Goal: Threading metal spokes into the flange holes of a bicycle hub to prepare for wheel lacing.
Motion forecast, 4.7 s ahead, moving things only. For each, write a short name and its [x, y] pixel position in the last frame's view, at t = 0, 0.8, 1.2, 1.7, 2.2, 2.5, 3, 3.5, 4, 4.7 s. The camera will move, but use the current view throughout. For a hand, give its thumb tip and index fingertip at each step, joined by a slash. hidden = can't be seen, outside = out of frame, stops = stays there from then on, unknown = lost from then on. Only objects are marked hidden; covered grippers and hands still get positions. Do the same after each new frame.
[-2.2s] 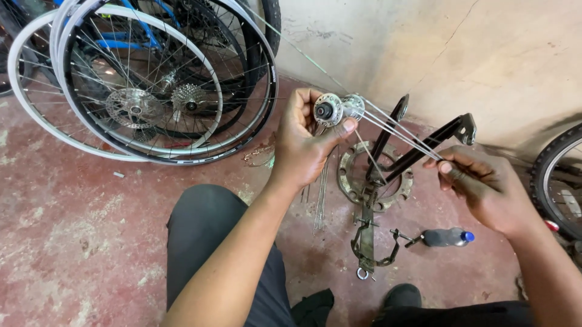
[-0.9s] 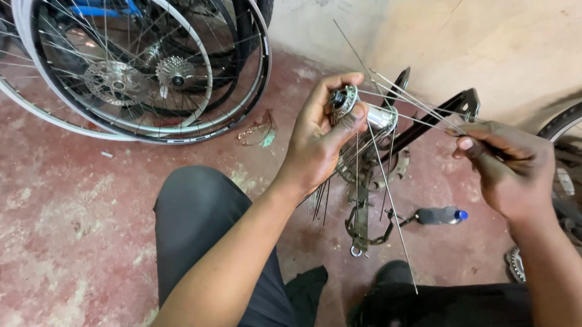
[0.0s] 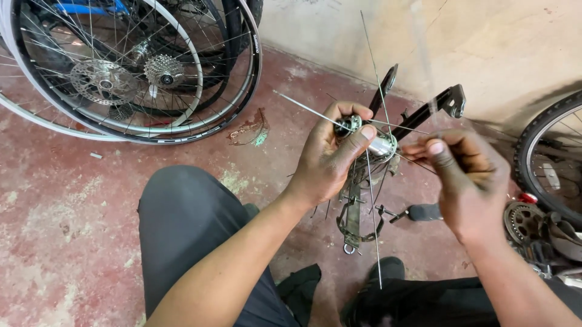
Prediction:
silver bicycle hub with spokes: [371, 137] [342, 110] [348, 115] [351, 119] [355, 124] [358, 126] [380, 152] [359, 123] [357, 123] [351, 118]
small bunch of silver spokes: [414, 150] [413, 128] [404, 120] [405, 120] [417, 119] [417, 119] [377, 136] [493, 65] [505, 75] [529, 63]
left hand: [368, 135]/[369, 118] [335, 108]/[335, 83] [346, 117]/[341, 90] [352, 119]/[346, 94] [360, 126]/[352, 102] [362, 128]/[356, 105] [384, 151]/[387, 142] [348, 114]/[348, 103] [346, 115]/[345, 102] [336, 108]/[337, 96]
right hand: [433, 146]/[426, 143] [460, 152]/[457, 141] [458, 148]/[459, 137] [455, 146]/[460, 138] [478, 140]/[487, 134] [473, 142]/[480, 132] [439, 152]/[446, 146] [463, 134]/[471, 126] [473, 126]/[486, 123] [489, 121]/[502, 110]

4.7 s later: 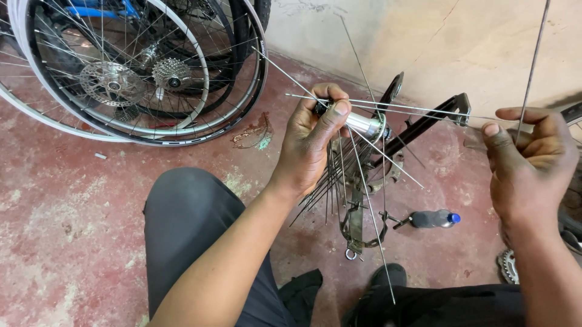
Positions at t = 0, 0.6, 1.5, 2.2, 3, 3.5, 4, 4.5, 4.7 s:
silver bicycle hub with spokes: [357, 122] [358, 123] [345, 110] [386, 148] [392, 149] [391, 130] [397, 123] [401, 128] [409, 122]
small bunch of silver spokes: [532, 71] [498, 71] [412, 167] [385, 113] [395, 150] [359, 135] [358, 125] [357, 140] [364, 131]
left hand: [342, 111]/[343, 99] [343, 113]/[345, 100] [327, 99]/[329, 84] [368, 127]/[383, 128] [352, 120]/[384, 128] [278, 83]/[317, 72] [267, 83]/[309, 69] [254, 84]/[288, 87] [261, 95]/[292, 67]
right hand: [491, 128]/[505, 116] [473, 134]/[471, 132] [420, 186]/[416, 191] [413, 170]/[418, 186] [381, 177]/[397, 153] [389, 148]/[411, 141] [401, 139]/[424, 131] [401, 141]/[430, 128] [414, 136]/[441, 122]

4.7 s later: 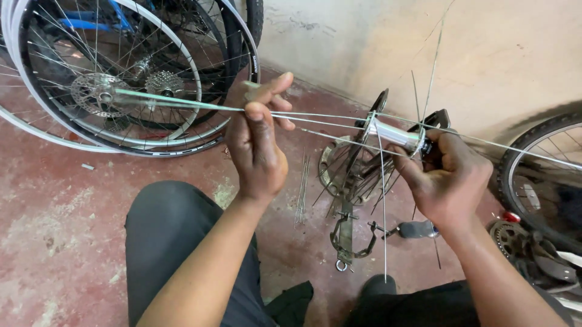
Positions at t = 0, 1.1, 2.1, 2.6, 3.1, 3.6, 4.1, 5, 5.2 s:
silver bicycle hub with spokes: [395, 134] [408, 131] [408, 118] [371, 89] [374, 116] [379, 151] [359, 117] stops
small bunch of silver spokes: [353, 143] [373, 163] [375, 176] [392, 132] [405, 158] [359, 180] [346, 199] [404, 128] [406, 127]
left hand: [255, 109]/[284, 83] [378, 148]/[367, 89] [394, 140]/[394, 120] [365, 113]/[356, 92] [372, 138]/[362, 120] [378, 170]/[371, 152] [360, 131]/[349, 119] stops
right hand: [399, 148]/[424, 135] [414, 137]/[445, 124] [403, 167]/[451, 118] [413, 204]/[413, 194] [416, 169]/[420, 158] [388, 169]/[385, 148] [373, 183]/[370, 185] [456, 132]/[449, 133] [460, 132]/[453, 131]

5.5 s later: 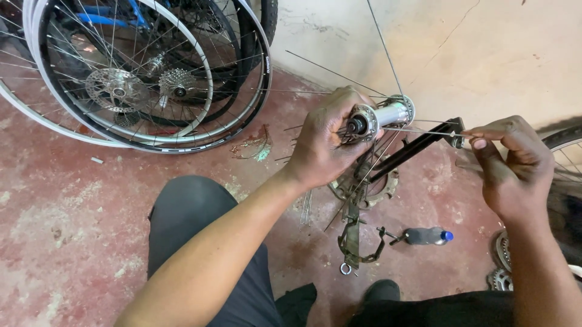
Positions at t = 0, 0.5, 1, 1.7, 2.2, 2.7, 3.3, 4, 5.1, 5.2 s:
silver bicycle hub with spokes: [382, 117] [389, 126] [402, 146] [398, 143] [409, 161] [404, 165] [428, 143] [437, 141] [406, 146] [403, 148]
small bunch of silver spokes: [424, 132] [427, 133] [368, 159] [328, 148] [284, 167] [282, 136] [334, 108] [325, 109] hidden hidden
left hand: [381, 133]/[368, 120] [372, 148]/[377, 122] [391, 158]/[389, 141] [396, 161]/[388, 139] [403, 184]/[398, 161] [393, 184]/[399, 158] [381, 165]/[382, 138] [354, 120]/[378, 111] [394, 165]/[399, 119] [391, 163]/[396, 121]
right hand: [477, 140]/[469, 138] [477, 132]/[470, 130] [421, 152]/[439, 129] [438, 158]/[436, 133] [408, 172]/[466, 120] [384, 199]/[402, 151] [416, 153]/[444, 142] [427, 146]/[453, 138] [407, 151]/[423, 140] [403, 151]/[422, 141]

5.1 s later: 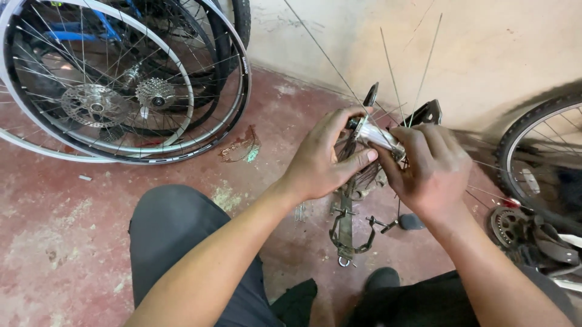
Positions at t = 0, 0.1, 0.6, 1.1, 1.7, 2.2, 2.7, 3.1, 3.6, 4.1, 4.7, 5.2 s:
silver bicycle hub with spokes: [379, 137] [377, 139] [352, 126] [349, 134] [331, 107] [361, 152] [365, 147] [325, 104] [346, 127] [356, 123] [318, 90] [306, 89]
left hand: [369, 157]/[368, 111] [365, 155]/[366, 113] [338, 133]/[343, 103] [347, 151]/[350, 118] [338, 116]/[323, 88] [368, 165]/[364, 135] [369, 156]/[363, 127] [332, 113]/[317, 88] [351, 138]/[341, 109] [365, 136]/[351, 99] [328, 99]/[306, 77] unknown
right hand: [382, 141]/[395, 129] [379, 142]/[394, 130] [363, 153]/[387, 112] [355, 150]/[354, 143] [374, 150]/[361, 152] [374, 148]/[385, 136] [396, 142]/[410, 114] [369, 156]/[352, 156] [363, 160]/[353, 160] [362, 159]/[358, 147] [351, 171]/[346, 178] [315, 178]/[311, 175]

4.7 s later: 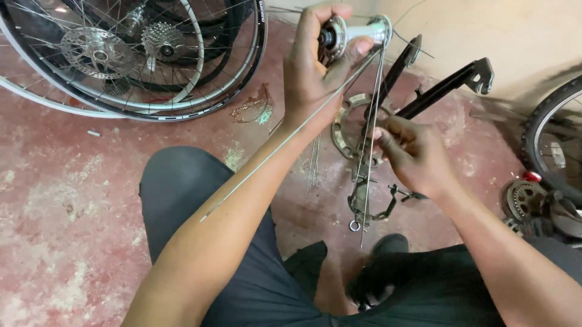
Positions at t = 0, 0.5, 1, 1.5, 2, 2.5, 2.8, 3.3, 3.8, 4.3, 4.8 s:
silver bicycle hub with spokes: [357, 34] [342, 33] [328, 32] [314, 32] [332, 24] [335, 12] [332, 4] [322, 9] [326, 14] [323, 1] outside
bundle of loose silver spokes: [315, 162] [315, 162] [310, 163] hidden hidden hidden [320, 163] [319, 158] [318, 162] [317, 144] [392, 71]
right hand: [378, 135]/[371, 142] [332, 143]/[328, 140] [310, 174]/[318, 171] [317, 176]/[326, 176] [315, 176]/[323, 177] [312, 175]/[319, 176] [315, 177]/[322, 178] [317, 183]/[323, 184] [316, 179]/[320, 183] [315, 172]/[321, 177] [369, 132]/[364, 130]

